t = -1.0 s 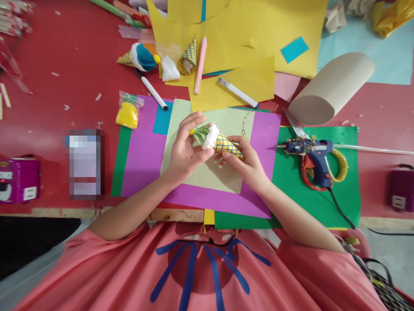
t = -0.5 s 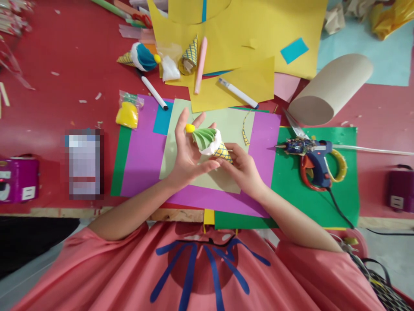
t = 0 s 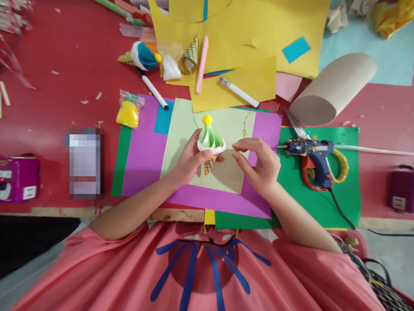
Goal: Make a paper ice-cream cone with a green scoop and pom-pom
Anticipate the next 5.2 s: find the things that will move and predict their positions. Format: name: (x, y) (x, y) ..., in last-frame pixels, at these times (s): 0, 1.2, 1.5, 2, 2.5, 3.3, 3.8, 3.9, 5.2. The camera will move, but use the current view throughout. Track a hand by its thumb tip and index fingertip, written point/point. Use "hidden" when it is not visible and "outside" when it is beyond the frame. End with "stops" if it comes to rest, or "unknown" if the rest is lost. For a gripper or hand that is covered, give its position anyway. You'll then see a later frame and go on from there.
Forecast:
paper ice-cream cone with green scoop and yellow pom-pom: (210, 145) (217, 155) stops
left hand: (213, 152)/(214, 135) (220, 147)/(228, 148) (218, 143)/(226, 153) (217, 144)/(223, 142) (214, 144)/(228, 143) (221, 156)/(225, 142) (215, 141)/(225, 135) (218, 145)/(225, 137) (225, 161)/(225, 139)
right hand: (233, 154)/(234, 148) (231, 153)/(228, 152) (229, 156)/(226, 151) (238, 147)/(232, 139) (230, 152)/(230, 150) (228, 157)/(228, 155) (231, 152)/(234, 151) (231, 153)/(234, 150) (227, 158)/(226, 157)

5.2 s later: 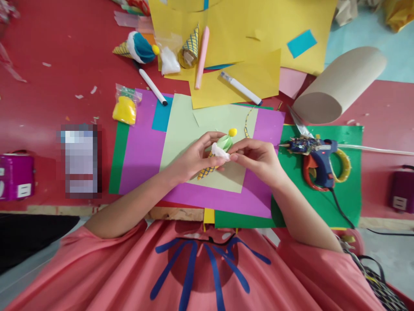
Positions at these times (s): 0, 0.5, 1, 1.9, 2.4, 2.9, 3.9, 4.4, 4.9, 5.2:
paper ice-cream cone with green scoop and yellow pom-pom: (219, 153) (223, 150) (222, 147) (220, 145) (221, 145) (220, 145) (233, 137) (234, 137) (229, 135) (227, 137)
left hand: (226, 160)/(226, 137) (221, 149)/(230, 140) (223, 150)/(226, 137) (224, 148)/(222, 133) (225, 156)/(223, 134) (226, 159)/(220, 132) (224, 147)/(225, 159) (226, 154)/(221, 154) (221, 153)/(214, 145) (226, 156)/(218, 144)
right hand: (228, 157)/(227, 156) (233, 150)/(232, 155) (229, 153)/(229, 155) (231, 153)/(227, 149) (228, 151)/(229, 154) (240, 146)/(235, 143) (250, 139)/(248, 142) (245, 142)/(243, 145) (246, 151)/(240, 133) (242, 150)/(235, 132)

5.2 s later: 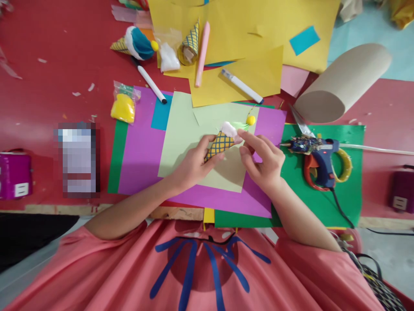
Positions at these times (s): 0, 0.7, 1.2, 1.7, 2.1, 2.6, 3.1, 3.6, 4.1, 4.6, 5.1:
paper ice-cream cone with green scoop and yellow pom-pom: (227, 136) (220, 138) (218, 136) (218, 134) (217, 134) (219, 137) (216, 131) (219, 137) (219, 136) (218, 135) (216, 134)
left hand: (226, 155)/(218, 143) (222, 145)/(224, 157) (220, 144)/(224, 154) (216, 141)/(227, 153) (216, 142)/(225, 155) (219, 143)/(225, 159) (211, 132)/(227, 147) (217, 136)/(235, 150) (216, 136)/(230, 152) (211, 133)/(225, 151) (208, 135)/(227, 149)
right hand: (243, 150)/(236, 131) (233, 154)/(228, 130) (229, 157)/(222, 134) (230, 157)/(227, 130) (227, 160)/(219, 137) (228, 158)/(218, 140) (232, 154)/(229, 128) (231, 156)/(225, 132) (231, 155)/(222, 135) (229, 162)/(215, 147) (231, 156)/(224, 131)

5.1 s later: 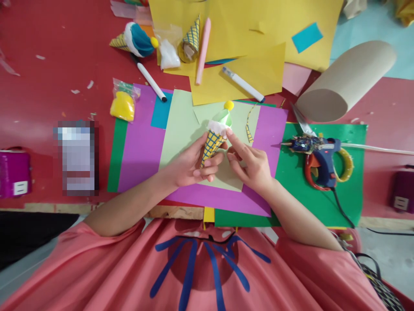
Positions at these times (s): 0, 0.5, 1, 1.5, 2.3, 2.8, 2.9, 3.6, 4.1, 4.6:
left hand: (209, 134)/(227, 147) (208, 134)/(225, 148) (208, 135)/(223, 147) (211, 138)/(223, 152) (213, 134)/(226, 148) (214, 133)/(224, 153) (214, 133)/(224, 151) (212, 129)/(224, 149) (219, 136)/(228, 150) (217, 133)/(225, 148)
right hand: (231, 155)/(225, 129) (230, 156)/(220, 134) (230, 157)/(218, 138) (232, 162)/(211, 149) (233, 153)/(222, 129) (233, 156)/(218, 135) (233, 156)/(218, 135) (234, 158)/(221, 134) (235, 153)/(226, 127) (230, 156)/(221, 131)

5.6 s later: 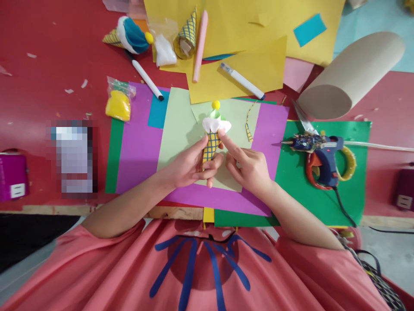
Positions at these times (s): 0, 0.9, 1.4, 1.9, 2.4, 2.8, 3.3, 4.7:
paper ice-cream cone with green scoop and yellow pom-pom: (214, 131) (219, 136) (221, 143) (220, 138) (219, 137) (218, 135) (218, 133) (215, 129)
left hand: (217, 131)/(223, 153) (217, 137)/(229, 157) (218, 137)/(226, 160) (221, 135)/(222, 156) (221, 140)/(224, 154) (220, 139)/(222, 152) (218, 138)/(219, 152) (211, 127)/(226, 141)
right hand: (231, 156)/(218, 131) (240, 152)/(227, 131) (235, 153)/(225, 135) (235, 154)/(223, 129) (235, 153)/(222, 129) (232, 153)/(220, 131) (231, 154)/(218, 133) (238, 157)/(235, 147)

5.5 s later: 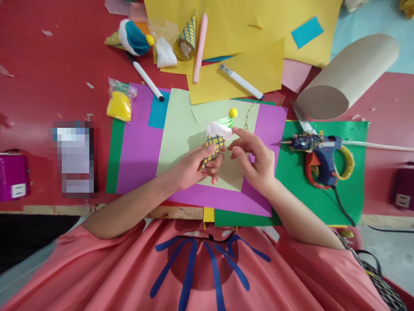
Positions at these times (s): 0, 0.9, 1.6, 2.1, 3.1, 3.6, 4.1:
left hand: (220, 143)/(226, 153) (221, 143)/(226, 152) (221, 143)/(222, 151) (219, 140)/(221, 152) (215, 128)/(227, 149) (217, 129)/(224, 155) (216, 131)/(221, 157)
right hand: (234, 150)/(231, 130) (229, 154)/(219, 131) (227, 159)/(214, 139) (227, 159)/(213, 140) (232, 153)/(220, 129) (229, 154)/(217, 133) (228, 158)/(213, 140)

